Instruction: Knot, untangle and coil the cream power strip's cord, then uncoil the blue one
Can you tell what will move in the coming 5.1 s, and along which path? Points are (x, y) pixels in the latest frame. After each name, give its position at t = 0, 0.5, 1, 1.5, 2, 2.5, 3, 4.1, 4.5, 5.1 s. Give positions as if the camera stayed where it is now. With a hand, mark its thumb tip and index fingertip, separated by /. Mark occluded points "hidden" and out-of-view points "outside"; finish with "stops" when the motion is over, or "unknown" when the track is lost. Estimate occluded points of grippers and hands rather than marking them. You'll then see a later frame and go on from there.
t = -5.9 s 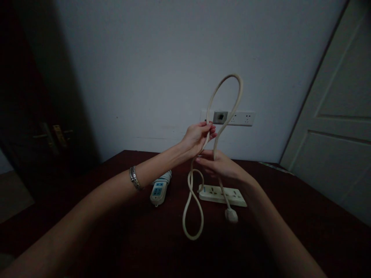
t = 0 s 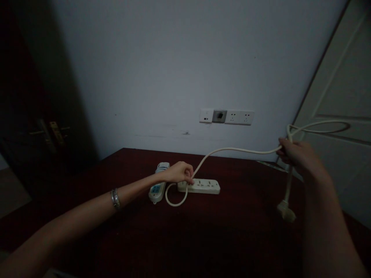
cream power strip with cord: (199, 186) (198, 184) (198, 184) (198, 183) (197, 183) (197, 181) (195, 180) (194, 180) (195, 180) (197, 176)
left hand: (194, 185)/(191, 180) (194, 182)/(195, 179) (192, 190)/(195, 188) (183, 184)/(187, 180) (214, 171)/(212, 154) (208, 150)/(206, 155) (210, 151)/(206, 144) (183, 132)/(191, 139) (190, 139)/(197, 155) (217, 180)/(218, 170)
right hand: (279, 142)/(279, 150) (269, 144)/(271, 151) (267, 141)/(270, 148) (264, 140)/(267, 148) (251, 132)/(252, 139) (223, 135)/(224, 145) (196, 157)/(187, 156) (196, 166)/(196, 174) (214, 157)/(215, 163) (225, 161)/(225, 164)

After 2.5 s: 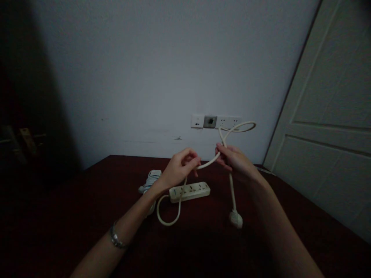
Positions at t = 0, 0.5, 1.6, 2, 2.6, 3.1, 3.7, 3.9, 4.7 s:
left hand: (200, 159)/(199, 164) (202, 160)/(198, 152) (175, 140)/(183, 147) (182, 147)/(189, 163) (210, 189)/(211, 177) (201, 178)/(198, 177) (194, 162)/(197, 163) (192, 159)/(194, 161) unknown
right hand: (215, 143)/(216, 153) (188, 166)/(179, 165) (189, 176)/(188, 183) (206, 166)/(208, 171) (217, 168)/(217, 171) (209, 163)/(205, 164) (206, 165)/(205, 159) (204, 165)/(206, 166) (193, 152)/(189, 174)

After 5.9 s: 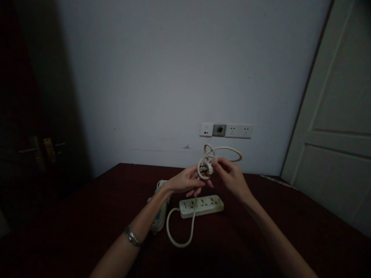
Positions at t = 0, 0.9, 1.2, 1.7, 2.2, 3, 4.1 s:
left hand: (208, 184)/(213, 171) (204, 173)/(204, 173) (204, 174)/(202, 172) (204, 169)/(201, 175) (205, 173)/(202, 180) (196, 162)/(197, 167) (200, 181)/(209, 166)
right hand: (212, 163)/(209, 166) (212, 167)/(207, 162) (209, 170)/(204, 166) (211, 167)/(206, 165) (210, 168)/(208, 165) (209, 170)/(208, 161) (215, 172)/(209, 168)

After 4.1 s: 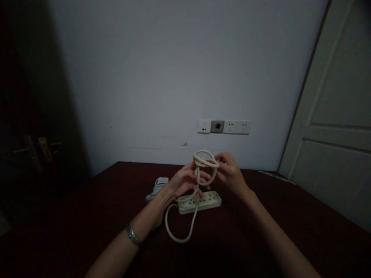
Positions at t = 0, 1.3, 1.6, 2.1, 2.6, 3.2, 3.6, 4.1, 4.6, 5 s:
left hand: (197, 178)/(207, 162) (208, 185)/(211, 186) (220, 204)/(221, 190) (232, 239)/(238, 228) (254, 245)/(247, 242) (221, 189)/(219, 193) (218, 188)/(222, 192) (215, 181)/(223, 192) (207, 178)/(217, 181) (198, 173)/(202, 168)
right hand: (213, 168)/(206, 165) (211, 159)/(209, 150) (214, 164)/(213, 157) (227, 172)/(228, 165) (229, 164)/(234, 162) (207, 160)/(208, 159) (211, 161)/(213, 158) (217, 163)/(219, 160) (219, 157)/(229, 150) (220, 157)/(221, 155)

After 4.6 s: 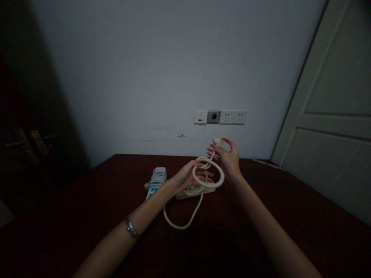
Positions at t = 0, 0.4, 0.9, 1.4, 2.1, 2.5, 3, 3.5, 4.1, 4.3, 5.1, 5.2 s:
left hand: (201, 165)/(210, 167) (192, 161)/(196, 156) (184, 153)/(188, 156) (186, 152)/(187, 155) (200, 160)/(202, 164) (205, 175)/(207, 174) (222, 189)/(223, 183) (198, 158)/(200, 158) (195, 157)/(198, 154) (190, 157)/(197, 156) (212, 168)/(208, 169) (212, 168)/(209, 168)
right hand: (213, 146)/(222, 139) (213, 146)/(215, 144) (204, 151)/(203, 148) (202, 157)/(202, 151) (205, 160)/(210, 155) (210, 156)/(214, 153) (217, 152)/(225, 151) (205, 150)/(209, 147) (203, 150)/(208, 147) (201, 149)/(205, 147) unknown

